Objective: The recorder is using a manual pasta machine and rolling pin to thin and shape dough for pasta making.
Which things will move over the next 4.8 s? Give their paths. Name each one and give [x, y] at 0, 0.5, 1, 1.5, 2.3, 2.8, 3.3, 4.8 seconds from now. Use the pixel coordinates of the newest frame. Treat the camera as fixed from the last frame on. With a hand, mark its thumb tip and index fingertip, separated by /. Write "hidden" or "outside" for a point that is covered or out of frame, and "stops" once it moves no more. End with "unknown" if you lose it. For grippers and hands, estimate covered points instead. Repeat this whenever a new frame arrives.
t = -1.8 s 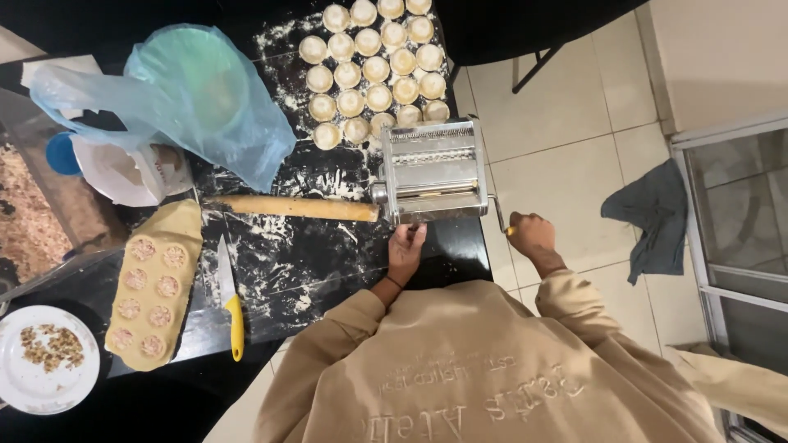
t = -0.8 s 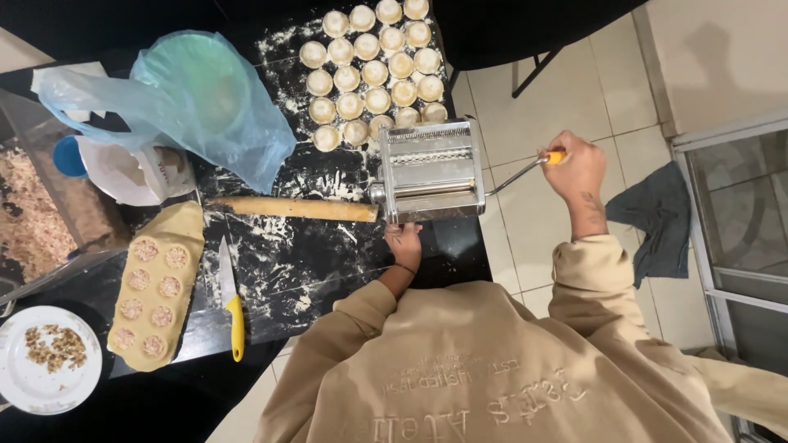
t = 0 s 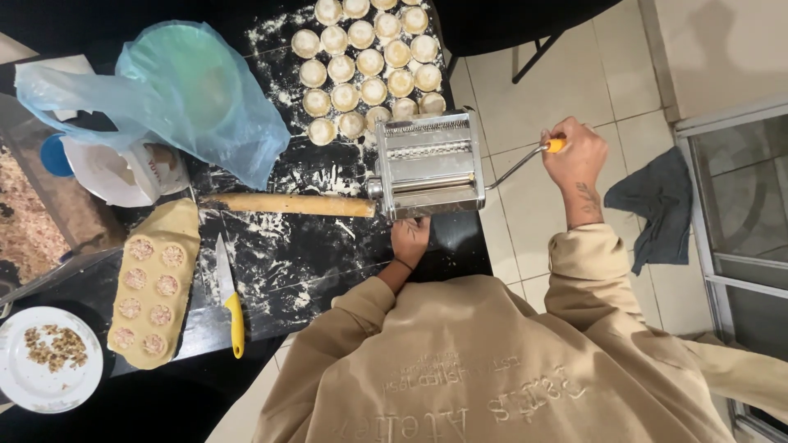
pasta machine crank with yellow grip: [555, 145] [553, 129] [551, 129] [580, 129] stops
plain pasta dough sheet: hidden hidden hidden hidden hidden [413, 216] [409, 208] [434, 204]
left hand: [425, 215]/[419, 227] [427, 220]/[418, 234] [428, 222]/[425, 224] [416, 214]/[415, 213] [412, 209]/[410, 206] [419, 221]/[404, 208] [426, 204]/[416, 210] [440, 222]/[423, 198]
right hand: [543, 131]/[555, 136] [545, 123]/[555, 121] [551, 137]/[575, 112] [516, 212]/[539, 189] [510, 219]/[525, 200] [502, 219]/[512, 205] [475, 223]/[483, 209] [445, 196]/[437, 192]

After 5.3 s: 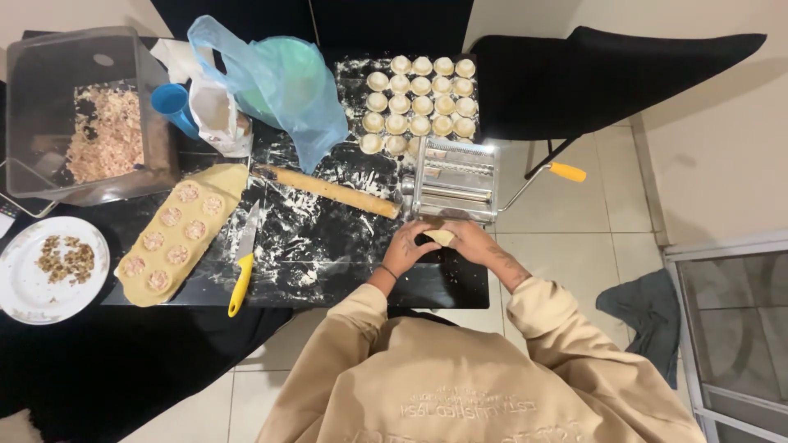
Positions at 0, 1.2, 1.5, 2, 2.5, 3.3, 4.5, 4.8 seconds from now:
plain pasta dough sheet: [440, 236] [440, 235] [426, 260] [419, 268] [416, 271] [412, 254] [414, 258] [415, 261]
left hand: [438, 246]/[432, 226] [395, 233]/[402, 230] [392, 249]/[377, 246] [396, 241]/[378, 246] [404, 253]/[394, 249] [384, 255]/[368, 248] [377, 277]/[370, 265] [379, 277]/[372, 268]
right hand: [448, 238]/[438, 229] [487, 217]/[474, 209] [471, 254]/[460, 250] [462, 257]/[463, 253] [447, 257]/[454, 253] [423, 257]/[425, 249] [377, 239]/[380, 237] [379, 238]/[384, 238]

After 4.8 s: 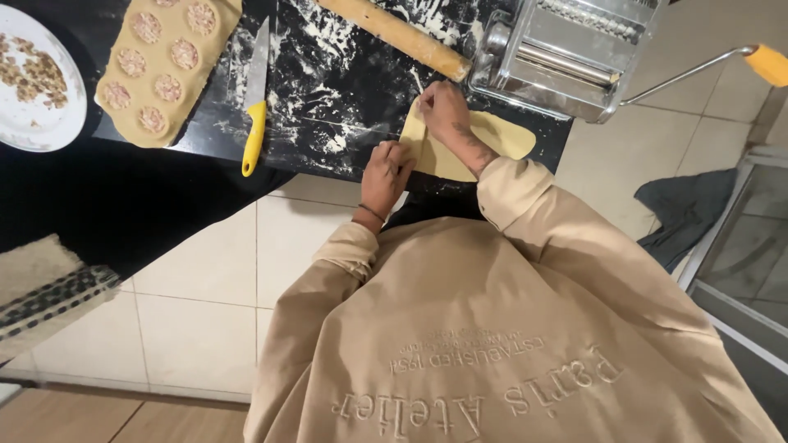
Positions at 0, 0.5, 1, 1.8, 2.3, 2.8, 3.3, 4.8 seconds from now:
plain pasta dough sheet: [462, 145] [460, 142] [465, 132] [469, 131] [475, 128] [476, 133] [480, 129] [486, 129]
left hand: [413, 162]/[407, 150] [423, 123]/[410, 109] [414, 86]/[410, 87] [415, 94]/[410, 93] [418, 111]/[406, 99] [421, 107]/[417, 106] [419, 109]/[410, 108] [430, 124]/[430, 106]
right hand: [419, 102]/[425, 102] [420, 95]/[425, 92] [422, 76]/[426, 70] [416, 104]/[419, 97] [420, 97]/[424, 92] [421, 100]/[430, 91] [425, 88]/[432, 79] [427, 106]/[440, 92]

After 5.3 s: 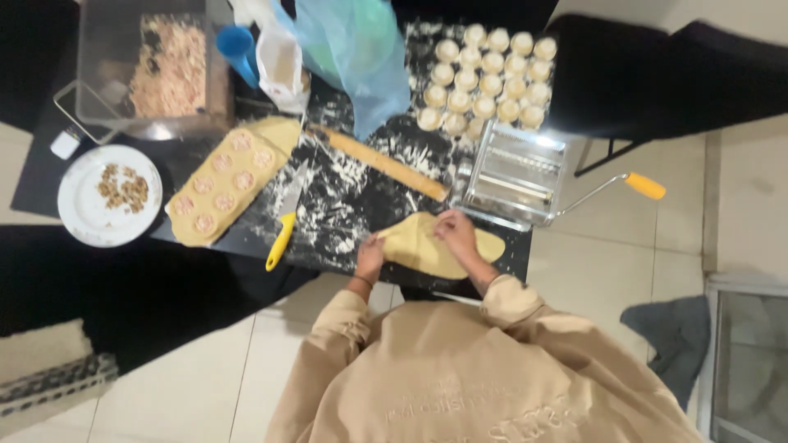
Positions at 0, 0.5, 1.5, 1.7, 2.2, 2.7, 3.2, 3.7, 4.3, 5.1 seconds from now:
left hand: [384, 238]/[386, 235] [401, 230]/[391, 228] [386, 226]/[381, 238] [392, 229]/[379, 242] [387, 219]/[378, 233] [397, 221]/[389, 228] [370, 222]/[372, 229] [380, 220]/[378, 220] [406, 225]/[394, 220] [403, 219]/[388, 211]
right hand: [438, 226]/[438, 219] [459, 242]/[462, 238] [457, 242]/[461, 241] [456, 243]/[460, 243] [466, 240]/[475, 233] [452, 247]/[463, 245] [469, 241]/[473, 241] [407, 242]/[405, 221] [402, 250]/[403, 222] [402, 250]/[403, 221]

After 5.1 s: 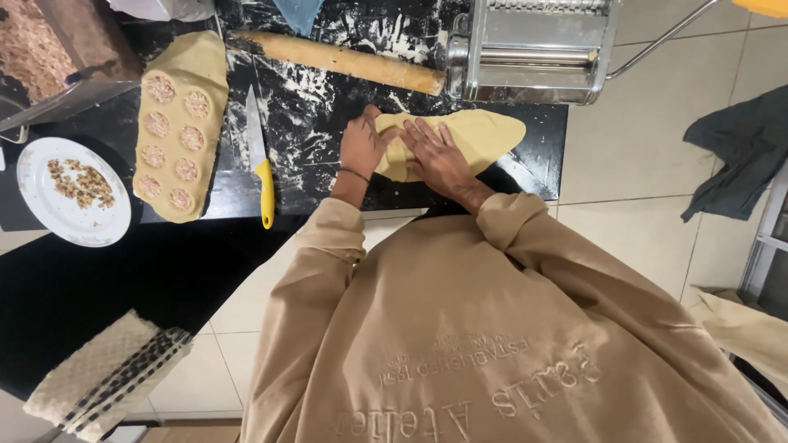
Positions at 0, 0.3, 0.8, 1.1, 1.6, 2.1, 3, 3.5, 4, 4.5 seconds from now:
plain pasta dough sheet: [447, 144] [442, 145] [430, 145] [434, 146] [428, 150] [413, 156] [415, 157] [413, 160] [415, 155] [414, 154]
left hand: [401, 128]/[381, 121] [385, 134]/[374, 136] [352, 142]/[346, 152] [369, 164]/[355, 156] [371, 175]/[361, 157] [339, 184]/[334, 172] [357, 128]/[340, 115] [425, 135]/[412, 129] [419, 115]/[413, 114] [431, 123]/[424, 121]
right hand: [409, 167]/[402, 132] [409, 170]/[399, 134] [407, 172]/[397, 134] [405, 172]/[396, 134] [404, 172]/[397, 134] [410, 183]/[397, 141] [481, 129]/[492, 107] [478, 135]/[489, 129] [482, 130]/[487, 121] [441, 156]/[443, 125]

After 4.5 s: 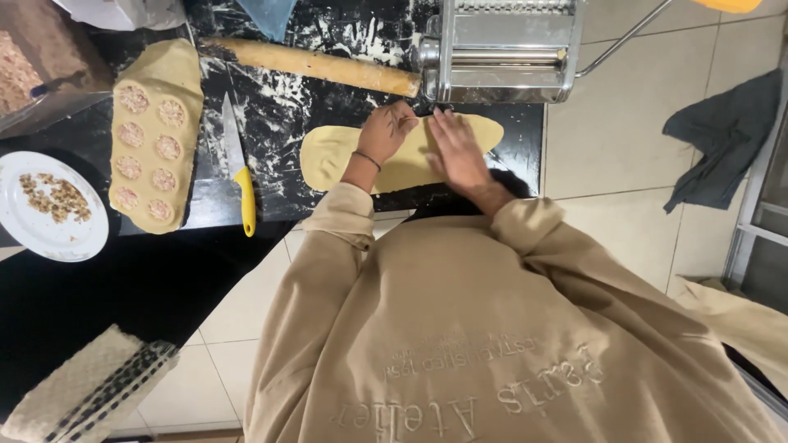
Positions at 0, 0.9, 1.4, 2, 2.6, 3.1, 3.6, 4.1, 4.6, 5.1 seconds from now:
plain pasta dough sheet: [403, 153] [404, 153] [403, 154] [403, 153] [374, 129] [381, 134] [388, 129] [398, 132] [392, 132] [360, 136]
left hand: [419, 122]/[411, 120] [413, 109]/[408, 108] [415, 115]/[411, 113] [409, 108]/[402, 117] [391, 104]/[393, 98] [422, 114]/[418, 91] [441, 130]/[432, 98] [453, 141]/[436, 99] [463, 147]/[446, 103] [390, 117]/[390, 94]
right hand: [429, 154]/[431, 123] [423, 162]/[426, 122] [423, 161]/[432, 118] [436, 150]/[441, 115] [467, 89]/[474, 65] [467, 96]/[468, 91] [470, 94]/[474, 82] [482, 112]/[488, 98] [473, 110]/[477, 102] [411, 120]/[406, 107]

